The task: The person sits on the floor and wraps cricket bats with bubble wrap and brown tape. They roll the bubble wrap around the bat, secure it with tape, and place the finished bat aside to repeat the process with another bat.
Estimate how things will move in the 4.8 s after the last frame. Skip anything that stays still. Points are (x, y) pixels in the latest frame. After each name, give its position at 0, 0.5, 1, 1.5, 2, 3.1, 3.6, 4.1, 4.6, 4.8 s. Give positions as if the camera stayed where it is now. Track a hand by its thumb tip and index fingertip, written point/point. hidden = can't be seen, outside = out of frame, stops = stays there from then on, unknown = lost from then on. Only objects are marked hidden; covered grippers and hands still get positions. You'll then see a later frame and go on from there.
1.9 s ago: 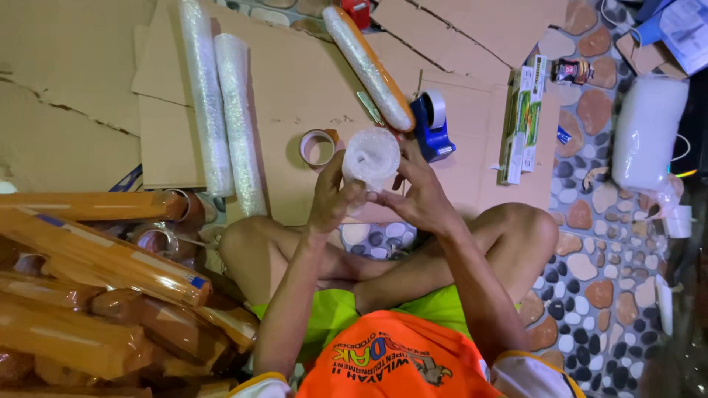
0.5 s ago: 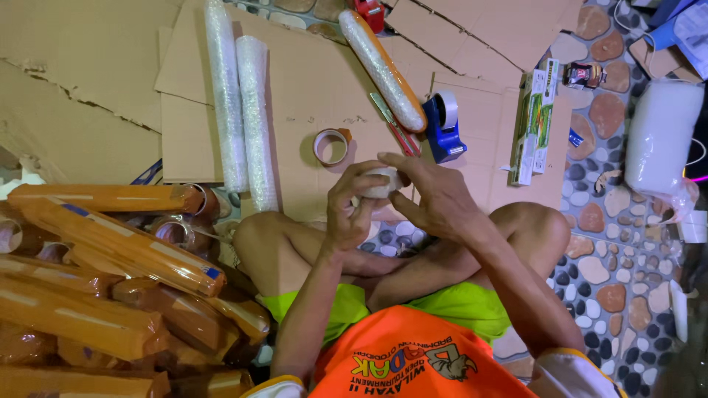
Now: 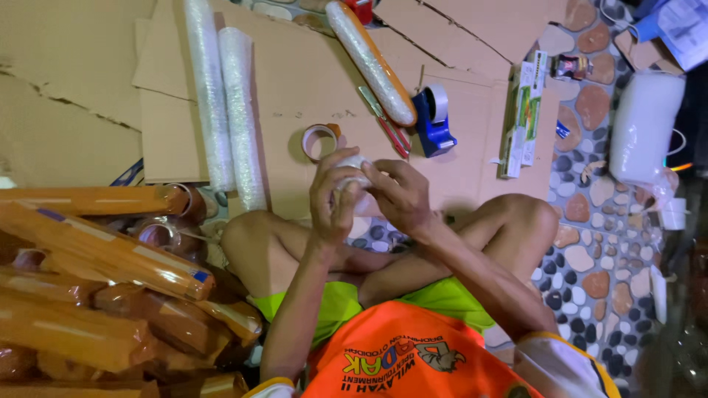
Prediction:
short bubble-wrapped bat: (354, 177) (362, 160) (354, 157) (369, 173) (366, 185) (344, 195) (341, 206) (358, 201) (361, 190) (359, 186)
left hand: (353, 187)/(361, 171) (360, 163)/(356, 142) (356, 163)/(348, 141) (365, 182)/(369, 160) (368, 205)/(370, 162) (349, 186)/(348, 168) (349, 195)/(352, 187) (374, 175)/(356, 190) (353, 194)/(351, 176) (358, 198)/(355, 176)
right hand: (367, 182)/(364, 165) (445, 135)/(447, 134) (423, 161)/(426, 164) (374, 182)/(366, 149) (408, 139)/(412, 127) (347, 179)/(365, 185) (357, 187)/(331, 186) (447, 137)/(451, 134) (450, 171)/(468, 175) (405, 175)/(404, 179)

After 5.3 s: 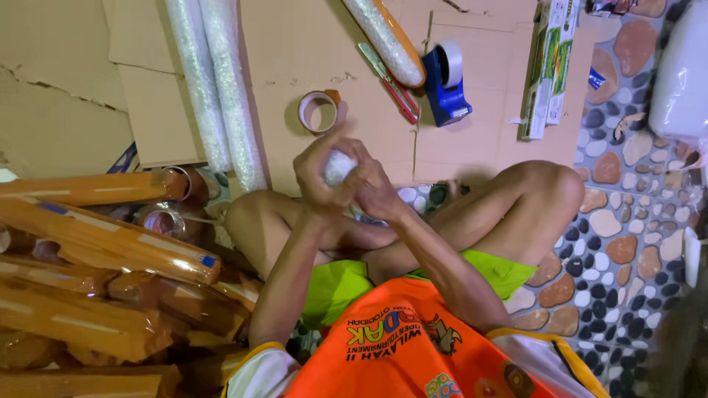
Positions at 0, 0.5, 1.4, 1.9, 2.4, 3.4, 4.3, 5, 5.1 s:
short bubble-wrapped bat: (341, 169) (305, 182) (386, 172) (365, 193) (362, 192) (351, 169) (368, 198) (363, 179) (370, 177)
left hand: (371, 169)/(351, 134) (228, 141)/(178, 124) (388, 186)/(382, 138) (367, 195)/(380, 154) (355, 183)/(373, 169) (361, 182)/(358, 171) (373, 212)/(374, 183) (377, 189)/(364, 151) (383, 188)/(370, 152)
right hand: (353, 188)/(336, 153) (399, 216)/(392, 183) (388, 187)/(403, 150) (381, 197)/(380, 193) (372, 190)/(373, 181) (448, 136)/(456, 134) (416, 127)/(422, 120) (457, 139)/(465, 140) (432, 146)/(436, 150)

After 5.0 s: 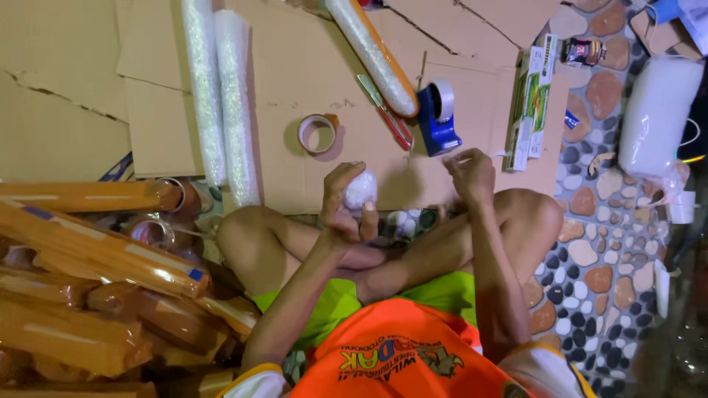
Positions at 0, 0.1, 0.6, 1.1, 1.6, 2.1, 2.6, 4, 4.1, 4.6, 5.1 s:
short bubble-wrapped bat: (360, 191) (366, 190) (373, 227) (315, 201) (342, 176) (342, 174) (347, 175) (349, 171) (351, 174) (355, 173) (356, 197)
brown tape roll: (317, 134) (317, 134) (317, 134) (317, 134) (317, 134) (320, 128) (360, 230) (243, 189) (251, 179) (253, 172) (264, 222)
left hand: (372, 202)/(361, 166) (378, 201)/(367, 167) (378, 243)/(375, 196) (235, 165)/(247, 181) (288, 166)/(283, 168) (347, 150)/(332, 138) (349, 251)/(349, 242) (274, 171)/(271, 171) (286, 169)/(281, 170) (295, 170)/(286, 172) (277, 214)/(281, 201)
right hand: (447, 162)/(454, 163) (424, 166)/(428, 170) (360, 222)/(376, 185) (375, 225)/(371, 194) (381, 186)/(389, 166) (387, 186)/(389, 153) (387, 219)/(371, 204) (428, 160)/(437, 159) (426, 160)/(435, 158) (430, 156)/(436, 157) (436, 154)/(431, 158)

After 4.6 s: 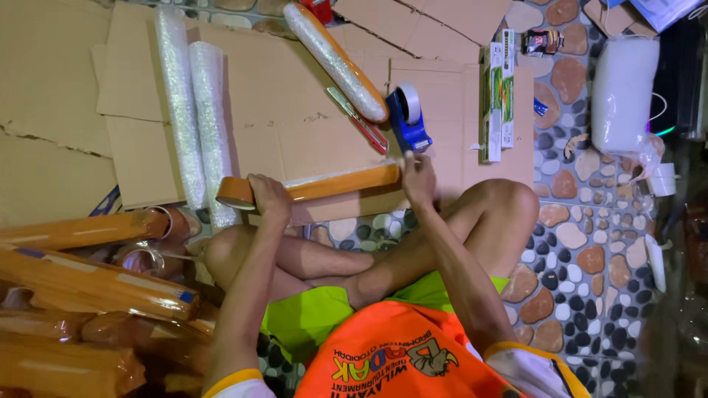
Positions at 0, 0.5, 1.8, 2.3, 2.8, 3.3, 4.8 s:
short bubble-wrapped bat: (335, 184) (335, 206) (324, 223) (291, 190) (265, 199) (301, 147) (393, 193)
brown tape roll: (236, 192) (244, 237) (317, 181) (327, 214) (360, 232) (338, 224) (273, 210)
left hand: (278, 187)/(270, 190) (257, 229)/(261, 217) (295, 180)/(335, 179) (208, 168)/(264, 145) (161, 173)/(190, 166) (333, 170)/(305, 161) (320, 196)/(299, 192)
right hand: (405, 159)/(412, 160) (410, 157)/(406, 162) (325, 186)/(324, 153) (314, 210)/(319, 213) (346, 230)/(355, 226) (332, 229)/(346, 226) (370, 136)/(376, 122)

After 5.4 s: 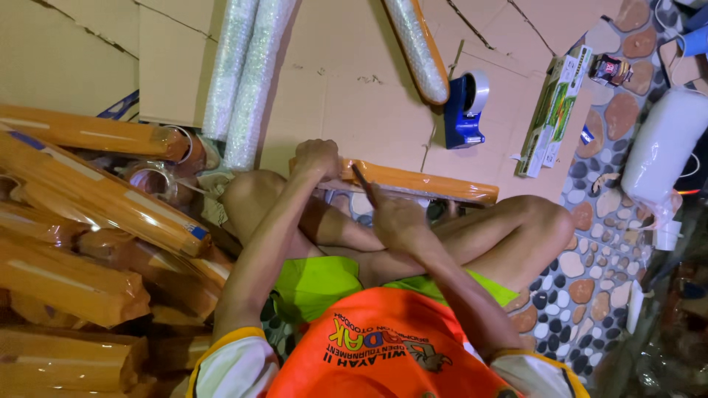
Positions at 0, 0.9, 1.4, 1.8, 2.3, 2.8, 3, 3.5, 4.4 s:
short bubble-wrapped bat: (418, 185) (418, 181) (387, 21) (367, 32) stops
long bubble-wrapped bat: (258, 75) (258, 75) (258, 75) (270, 55) (445, 92) (423, 160) (437, 158) (443, 162) (429, 155)
brown tape roll: (299, 168) (293, 143) (326, 152) stops
red utility knife: (366, 186) (436, 118) stops
left hand: (332, 169)/(330, 162) (323, 146)/(321, 144) (318, 126)/(284, 101) (281, 111)/(249, 91) (387, 179)/(370, 132) (424, 168)/(421, 156) (430, 165)/(439, 143) (417, 163)/(415, 129) (412, 163)/(430, 126)
right hand: (375, 215)/(372, 184) (437, 196)/(440, 169) (398, 80)/(430, 50) (384, 152)/(388, 138) (430, 115)/(452, 78) (406, 196)/(440, 147) (439, 176)/(466, 154) (434, 194)/(453, 146) (437, 171)/(440, 169)

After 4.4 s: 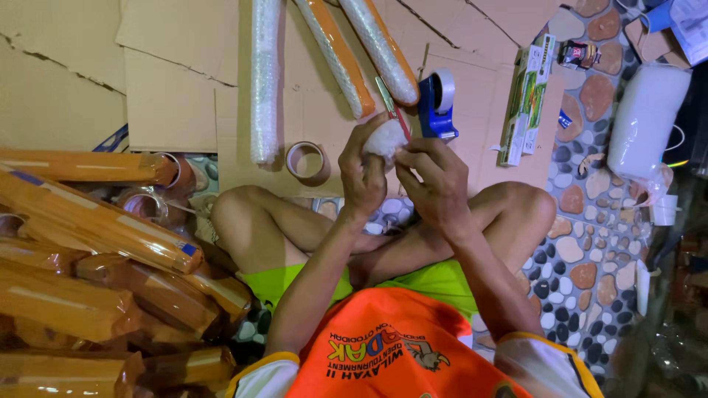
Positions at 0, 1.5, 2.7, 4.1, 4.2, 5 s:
long bubble-wrapped bat: (384, 144) (362, 154) (359, 153) (374, 165) (373, 171) (375, 179)
left hand: (375, 156)/(386, 118) (363, 160)/(355, 159) (345, 156)/(345, 133) (373, 159)/(381, 145) (373, 160)/(377, 150) (379, 175)/(381, 167)
right hand: (399, 160)/(400, 157) (449, 150)/(454, 155) (390, 145)/(380, 112) (450, 152)/(457, 159) (446, 157)/(457, 160) (380, 172)/(402, 161)

